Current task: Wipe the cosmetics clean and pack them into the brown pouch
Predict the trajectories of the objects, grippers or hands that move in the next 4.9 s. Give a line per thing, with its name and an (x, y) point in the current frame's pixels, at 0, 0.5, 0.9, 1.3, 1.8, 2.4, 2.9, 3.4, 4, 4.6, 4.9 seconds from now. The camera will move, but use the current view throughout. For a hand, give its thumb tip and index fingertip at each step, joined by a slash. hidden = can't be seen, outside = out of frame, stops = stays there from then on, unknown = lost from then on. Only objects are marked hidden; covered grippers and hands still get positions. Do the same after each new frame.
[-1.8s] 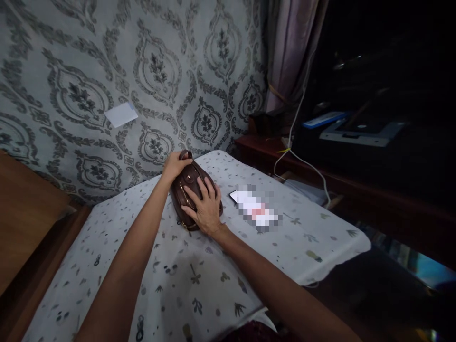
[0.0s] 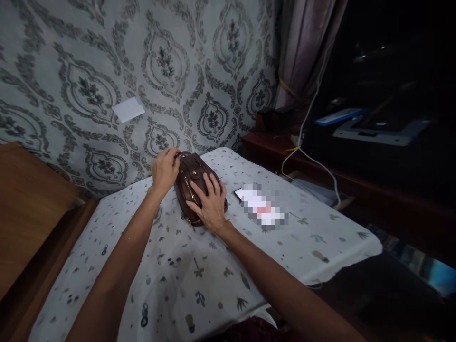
right hand: (188, 200)/(190, 182) (188, 200)/(190, 182) (187, 200)/(190, 182) (187, 201)/(191, 182) (187, 201)/(191, 183) (187, 201)/(191, 182) (187, 201)/(191, 182) (187, 201)/(191, 182) (187, 201)/(190, 181) (187, 201)/(192, 181) (196, 196)/(197, 180)

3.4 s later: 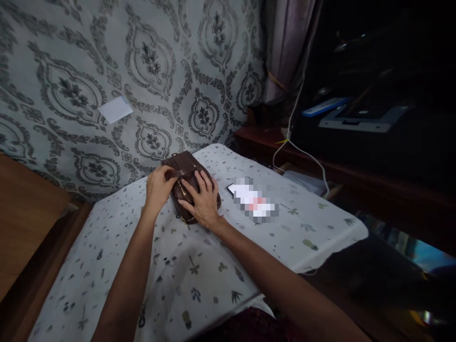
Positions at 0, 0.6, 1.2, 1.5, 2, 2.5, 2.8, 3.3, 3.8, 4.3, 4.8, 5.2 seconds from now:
left hand: (175, 174)/(176, 172) (172, 176)/(176, 176) (174, 179)/(177, 181) (174, 179)/(178, 180) (174, 178)/(176, 181) (173, 178)/(173, 185) (173, 178)/(173, 186) (175, 179)/(174, 186) (181, 174)/(181, 170) (191, 163)/(191, 163) (192, 162)/(191, 166) (194, 166)/(194, 171)
right hand: (180, 199)/(182, 181) (179, 199)/(181, 180) (180, 200)/(183, 180) (188, 194)/(188, 178) (188, 194)/(183, 183) (186, 197)/(184, 183) (184, 198)/(184, 184) (186, 198)/(189, 180) (198, 190)/(210, 173) (204, 189)/(209, 173) (200, 188)/(211, 172) (200, 188)/(210, 172)

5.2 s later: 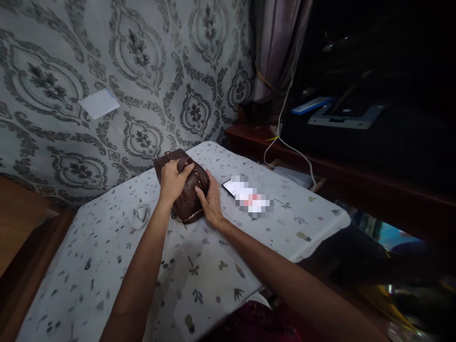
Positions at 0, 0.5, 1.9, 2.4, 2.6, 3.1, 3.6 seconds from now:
left hand: (190, 164)/(190, 169) (194, 184)/(186, 165) (190, 188)/(185, 166) (188, 182)/(185, 165) (186, 181)/(185, 165) (171, 178)/(171, 169) (175, 175)/(173, 174)
right hand: (196, 187)/(206, 170) (200, 185)/(205, 170) (191, 193)/(203, 169) (201, 184)/(201, 169) (200, 186)/(202, 169) (188, 198)/(203, 168) (189, 197)/(202, 168)

